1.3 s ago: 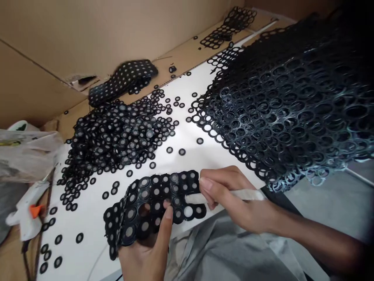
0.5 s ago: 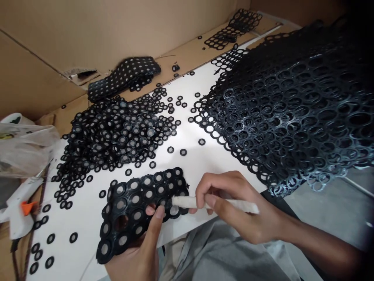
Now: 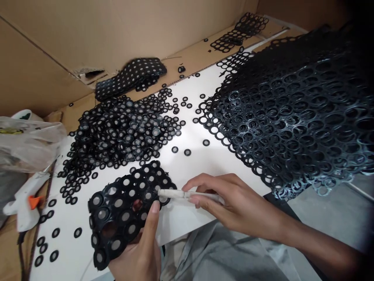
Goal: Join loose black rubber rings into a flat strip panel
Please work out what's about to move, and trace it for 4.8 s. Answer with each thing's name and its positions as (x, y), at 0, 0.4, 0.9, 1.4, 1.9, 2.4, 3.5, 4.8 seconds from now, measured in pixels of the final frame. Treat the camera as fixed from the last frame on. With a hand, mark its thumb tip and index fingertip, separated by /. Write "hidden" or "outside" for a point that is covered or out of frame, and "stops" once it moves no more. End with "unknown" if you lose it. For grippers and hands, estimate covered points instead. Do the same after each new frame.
black rubber ring strip panel: (137, 207) (128, 207) (133, 209) (135, 213) (135, 211) (135, 202) (137, 202) (146, 201)
white pen-shaped craft knife: (195, 195) (195, 195) (196, 197) (196, 198) (196, 201) (200, 199) (201, 200) (209, 206)
right hand: (191, 199)/(183, 191) (193, 199)/(180, 193) (195, 204)/(182, 199) (195, 205)/(182, 199) (195, 206)/(181, 202) (198, 203)/(186, 198) (197, 204)/(188, 200) (197, 231)/(183, 212)

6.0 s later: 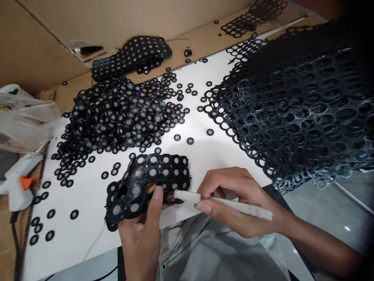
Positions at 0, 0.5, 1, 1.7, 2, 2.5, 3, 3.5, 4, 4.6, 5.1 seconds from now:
black rubber ring strip panel: (148, 184) (147, 185) (147, 184) (147, 185) (147, 185) (147, 185) (146, 185) (143, 185) (141, 185) (143, 191) (145, 197)
white pen-shaped craft knife: (222, 205) (215, 207) (222, 209) (218, 209) (225, 209) (219, 209) (237, 211) (232, 203) (224, 202) stops
left hand: (158, 186)/(157, 184) (161, 189)/(157, 186) (160, 187)/(155, 185) (160, 189)/(159, 187) (159, 188)/(157, 187) (158, 187)/(157, 188) (157, 186)/(155, 187) (149, 187)/(147, 184) (160, 190)/(158, 192) (161, 191)/(151, 188) (164, 198)/(151, 189)
right hand: (196, 209)/(206, 210) (193, 210)/(197, 209) (198, 208)/(203, 209) (194, 209)/(200, 211) (199, 207)/(208, 211) (194, 213)/(200, 215) (212, 214)/(219, 216) (201, 196)/(213, 204) (198, 204)/(204, 206) (195, 208)/(200, 205) (193, 210)/(195, 206)

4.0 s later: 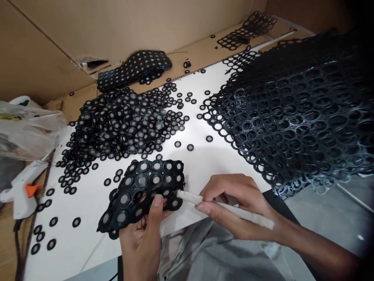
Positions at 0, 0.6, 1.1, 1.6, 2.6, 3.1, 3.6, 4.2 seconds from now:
black rubber ring strip panel: (143, 191) (145, 197) (147, 203) (150, 202) (147, 194) stops
white pen-shaped craft knife: (224, 208) (223, 210) (223, 211) (219, 214) (235, 215) (233, 218) stops
left hand: (162, 196)/(159, 198) (163, 198)/(153, 194) (166, 204)/(153, 195) (174, 202)/(164, 196) (168, 192)/(163, 194) (171, 194)/(167, 199) (172, 194)/(167, 200) (172, 195)/(170, 203)
right hand: (199, 210)/(205, 212) (197, 215)/(201, 211) (194, 216)/(196, 212) (191, 210)/(191, 211) (207, 203)/(209, 217) (206, 204)/(208, 219) (209, 207)/(210, 224) (207, 207)/(210, 223)

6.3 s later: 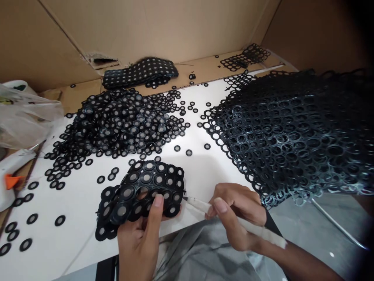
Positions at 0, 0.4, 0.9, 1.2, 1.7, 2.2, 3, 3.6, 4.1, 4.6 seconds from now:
black rubber ring strip panel: (141, 194) (142, 194) (139, 202) (139, 204) (126, 202) (166, 207) (184, 202) (187, 197) stops
white pen-shaped craft knife: (235, 220) (237, 221) (235, 220) (232, 221) (243, 202) (267, 203) (275, 209) (174, 235) (168, 233) (185, 226)
left hand: (160, 196)/(160, 195) (175, 194)/(168, 200) (168, 204)/(164, 215) (167, 206)/(161, 209) (158, 200)/(161, 216) (167, 212)/(164, 191) (132, 231)/(134, 222) (129, 225)/(130, 232) (129, 226)/(128, 234) (127, 224)/(126, 233)
right hand: (213, 200)/(215, 221) (215, 203)/(215, 221) (208, 206)/(207, 220) (204, 210)/(205, 220) (241, 188)/(218, 205) (223, 192)/(257, 206) (239, 190)/(247, 211) (157, 235)/(156, 243) (161, 234)/(150, 241) (175, 222)/(165, 224)

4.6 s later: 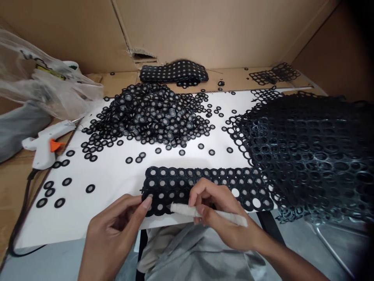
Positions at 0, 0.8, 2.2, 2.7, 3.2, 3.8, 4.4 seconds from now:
black rubber ring strip panel: (206, 189) (201, 188) (195, 191) (191, 193) (188, 189) (183, 185) (184, 186)
white pen-shaped craft knife: (208, 214) (217, 212) (227, 208) (232, 204) (231, 206) (269, 214) (224, 212)
left hand: (151, 201)/(147, 210) (148, 197)/(143, 202) (136, 199)/(132, 200) (135, 200)/(128, 198) unknown
right hand: (198, 209)/(190, 208) (205, 205)/(198, 208) (210, 198)/(209, 199) (216, 193)/(217, 190) (214, 196)/(214, 204) (236, 195)/(235, 209) (211, 204)/(207, 205)

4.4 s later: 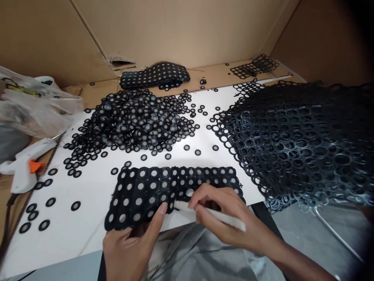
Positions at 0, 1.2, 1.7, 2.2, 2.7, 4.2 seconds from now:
white pen-shaped craft knife: (209, 214) (231, 212) (243, 200) (229, 210) (252, 214) (248, 194)
left hand: (164, 207)/(154, 219) (159, 206)/(152, 215) (160, 206)/(154, 212) (156, 208)/(156, 212) (167, 195)/(162, 191) (176, 195)/(164, 191)
right hand: (197, 207)/(193, 210) (214, 198)/(204, 209) (233, 176)/(225, 209) (208, 194)/(210, 217) (230, 192)/(223, 214) (232, 172)/(229, 202)

